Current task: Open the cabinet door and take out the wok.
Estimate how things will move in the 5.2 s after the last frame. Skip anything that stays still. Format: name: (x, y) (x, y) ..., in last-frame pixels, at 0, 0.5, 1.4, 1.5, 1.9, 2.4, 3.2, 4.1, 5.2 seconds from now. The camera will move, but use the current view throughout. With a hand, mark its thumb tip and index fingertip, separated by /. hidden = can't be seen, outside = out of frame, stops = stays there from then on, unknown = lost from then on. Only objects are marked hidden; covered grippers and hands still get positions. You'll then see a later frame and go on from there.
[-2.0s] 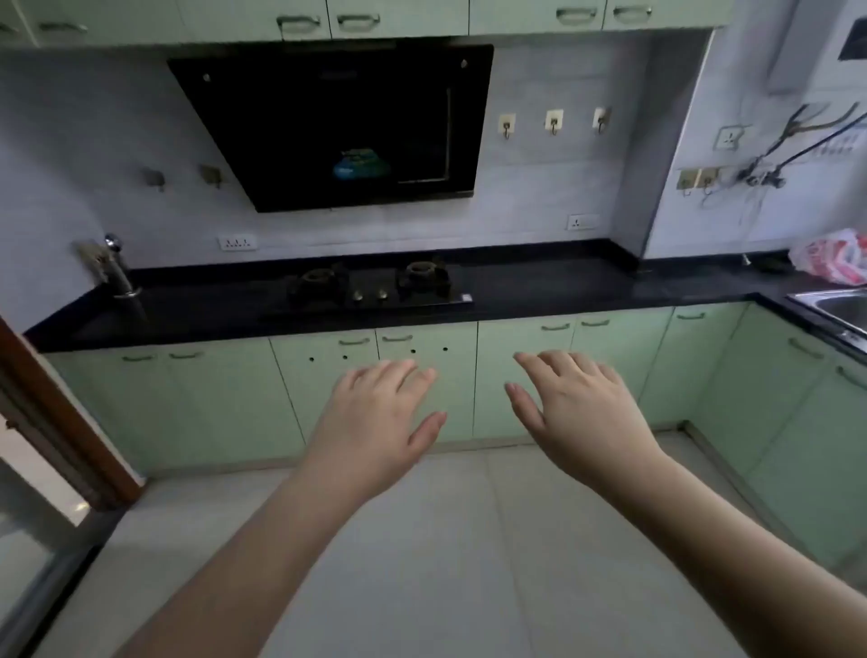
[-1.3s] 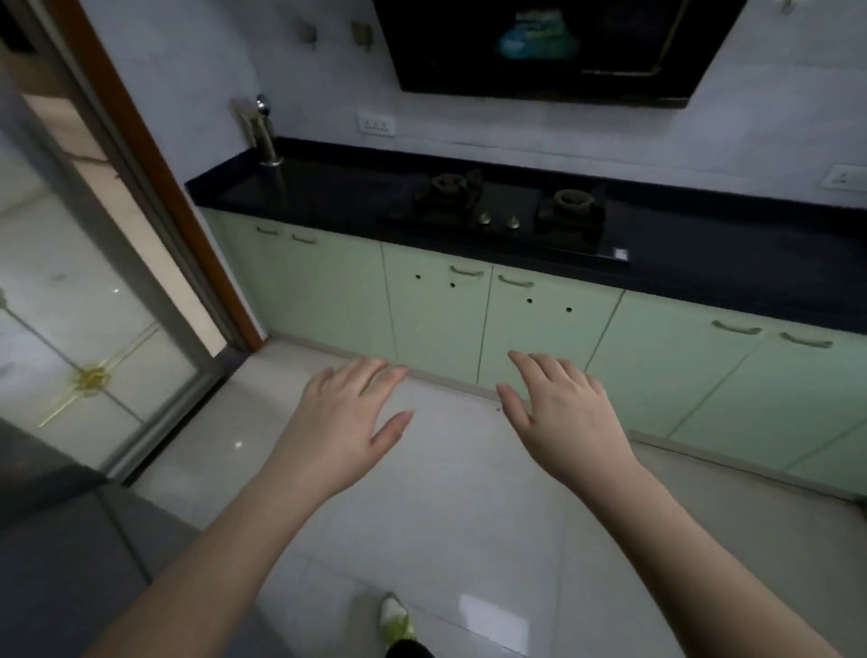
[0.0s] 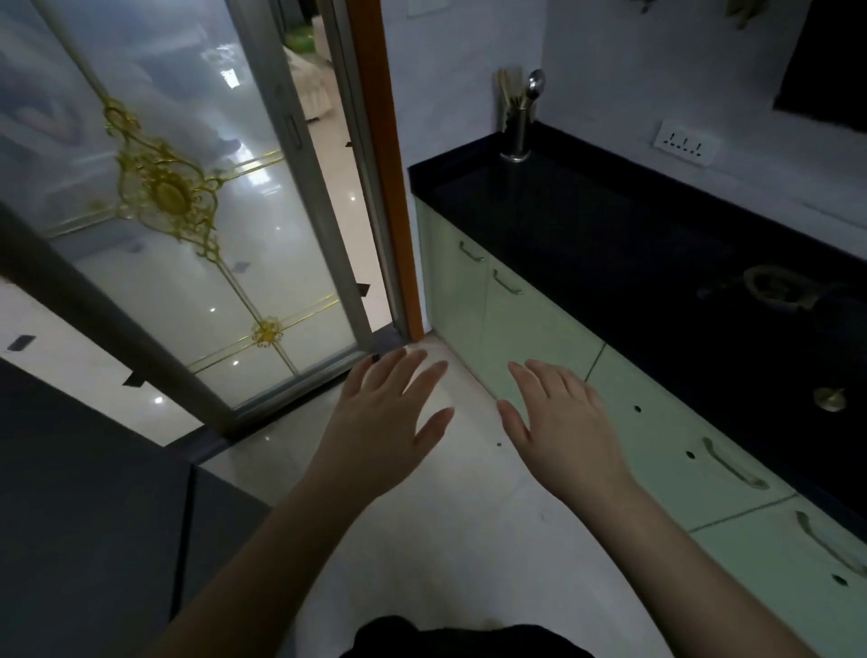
light green cabinet door: (454, 289) (454, 289) (454, 289) (454, 289) (454, 289) (454, 289) (437, 278) (401, 260) (378, 246)
light green cabinet door: (535, 336) (535, 336) (535, 336) (535, 336) (535, 336) (535, 336) (530, 344) (495, 381) (524, 406)
left hand: (451, 408)/(439, 367) (341, 317)/(342, 292) (430, 262)/(439, 253) (432, 262)/(444, 252) (434, 265)/(451, 254) (448, 268)/(467, 259) (423, 279)/(435, 269) (374, 273)/(381, 250) (342, 272)/(355, 267)
right hand: (506, 401)/(518, 378) (383, 316)/(400, 301) (450, 266)/(468, 275) (450, 266)/(468, 275) (454, 272)/(476, 270) (469, 272)/(494, 267) (451, 289)/(471, 307) (443, 367)/(474, 356) (404, 318)/(429, 320)

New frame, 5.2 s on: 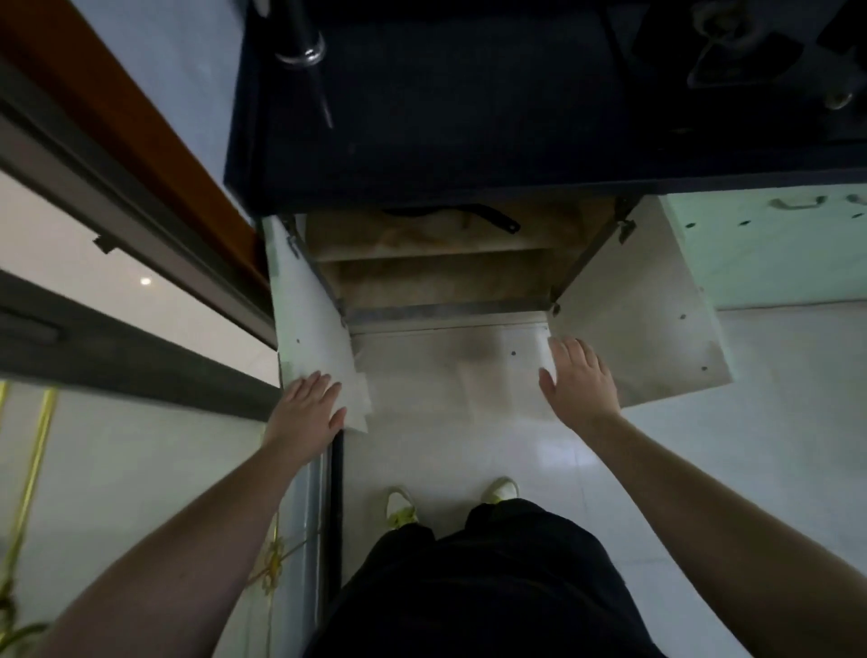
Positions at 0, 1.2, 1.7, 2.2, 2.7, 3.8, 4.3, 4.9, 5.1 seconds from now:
black wok with handle: (427, 212) (427, 212) (427, 212) (427, 212) (427, 212) (426, 203) (441, 217) (447, 228) (456, 248)
left hand: (343, 407)/(333, 382) (459, 284)/(449, 259) (478, 266)/(471, 241) (479, 250)/(476, 215) (481, 242)/(481, 205) (456, 242)/(465, 247) (469, 273)/(474, 269) (484, 287)/(477, 293) (489, 322)/(483, 323)
right hand: (541, 369)/(554, 340) (507, 277)/(523, 252) (512, 262)/(528, 240) (501, 249)/(515, 225) (495, 243)/(508, 221) (467, 266)/(474, 265) (459, 301)/(458, 298) (471, 331)/(471, 326) (476, 363)/(481, 358)

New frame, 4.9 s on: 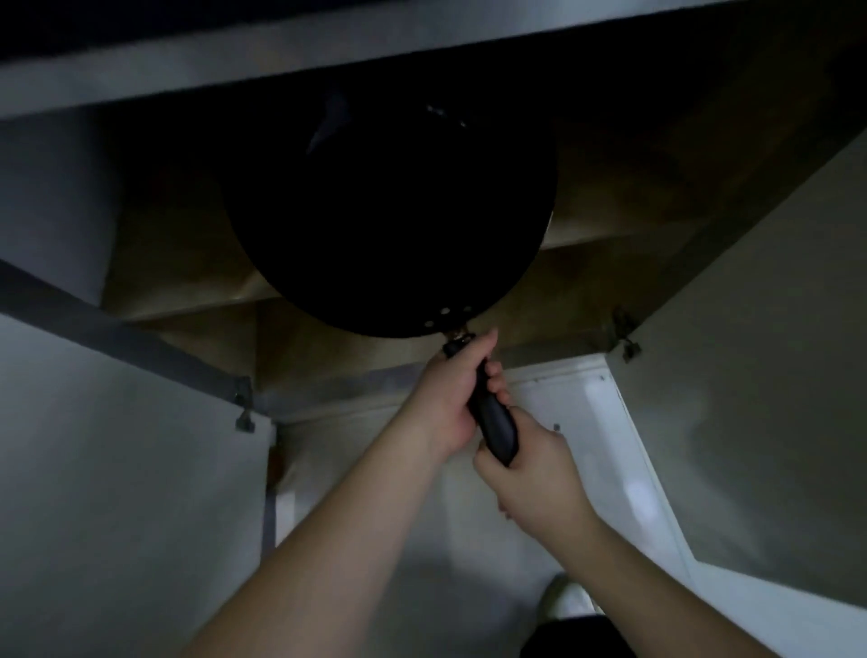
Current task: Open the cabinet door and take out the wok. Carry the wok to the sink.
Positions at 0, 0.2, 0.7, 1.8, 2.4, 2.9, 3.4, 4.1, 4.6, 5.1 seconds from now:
black wok with handle: (393, 204) (428, 209) hidden hidden hidden hidden hidden hidden hidden hidden
left hand: (503, 335)/(487, 354) (530, 427)/(517, 439) outside unknown
right hand: (484, 452)/(484, 437) (513, 561)/(526, 555) outside unknown

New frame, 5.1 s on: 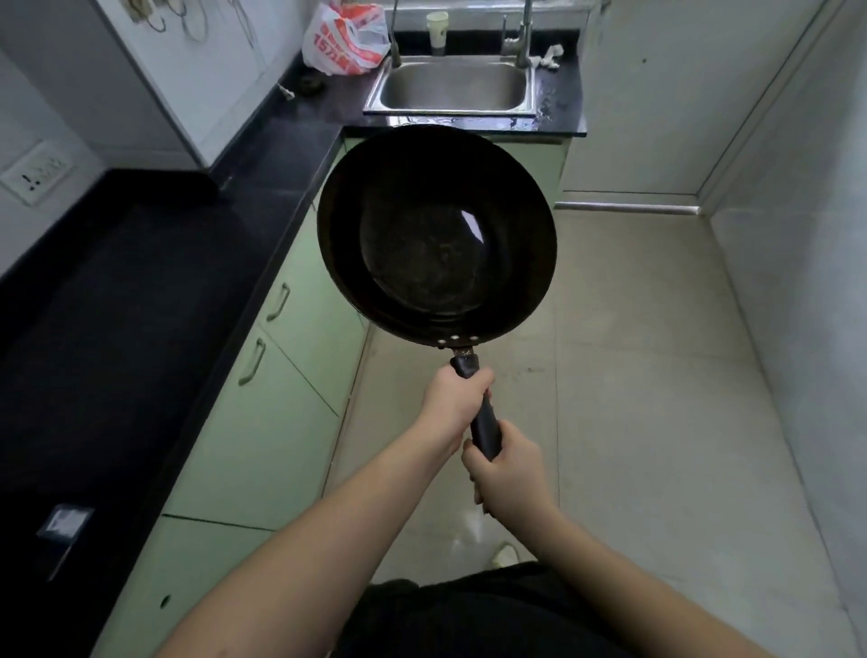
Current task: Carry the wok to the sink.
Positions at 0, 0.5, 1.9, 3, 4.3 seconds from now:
black wok with handle: (436, 236) (380, 128) (441, 25) (455, 43) (463, 59)
left hand: (487, 378)/(484, 386) (434, 248)/(433, 256) (466, 103)/(465, 107) (470, 85)/(459, 91) (469, 93)/(461, 98)
right hand: (470, 449)/(476, 451) (421, 296)/(424, 296) (457, 123)/(460, 125) (453, 88)/(455, 88) (454, 88)/(452, 90)

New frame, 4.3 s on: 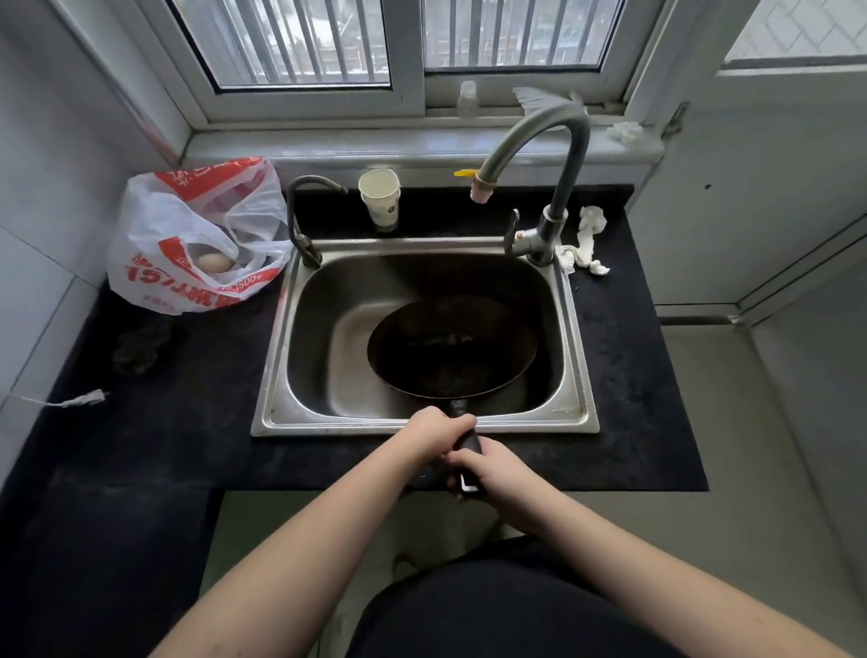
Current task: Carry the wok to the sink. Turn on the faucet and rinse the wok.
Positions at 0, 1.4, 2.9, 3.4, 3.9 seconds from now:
black wok with handle: (451, 347) (475, 342) (452, 329) (451, 326) (446, 334)
left hand: (471, 418)/(457, 443) (451, 441)/(451, 447) (438, 469)/(435, 484) (441, 476)/(434, 489) (436, 470)/(434, 479)
right hand: (444, 459)/(440, 459) (524, 223)/(523, 222) (492, 227)/(504, 222) stops

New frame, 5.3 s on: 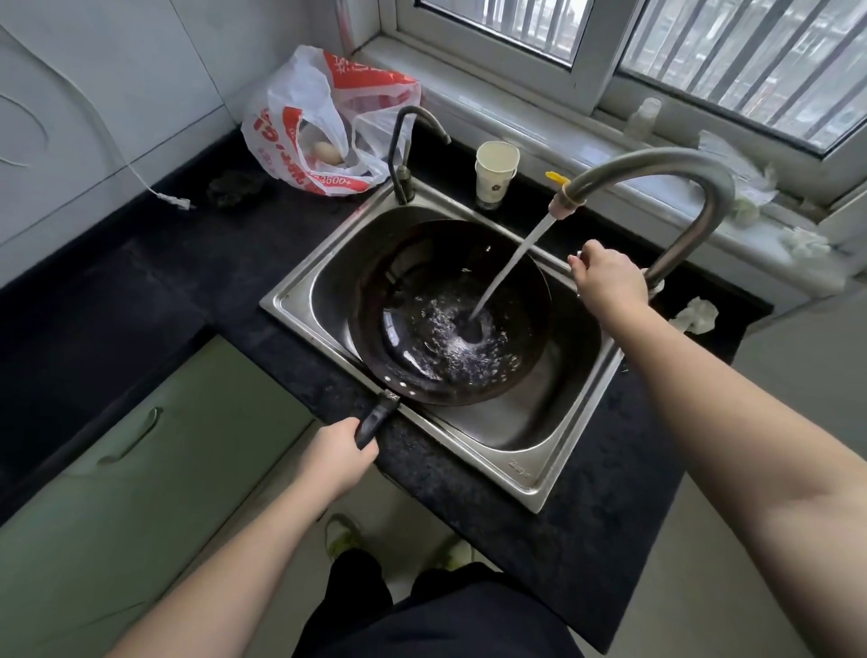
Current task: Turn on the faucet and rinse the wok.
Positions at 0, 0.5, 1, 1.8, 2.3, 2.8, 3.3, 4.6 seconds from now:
left hand: (370, 439)/(360, 450) (365, 432)/(357, 437) (358, 434)/(352, 437) (363, 435)/(353, 440) (364, 431)/(353, 436) (358, 425)/(346, 429) (377, 431)/(355, 442) (407, 437)/(392, 461)

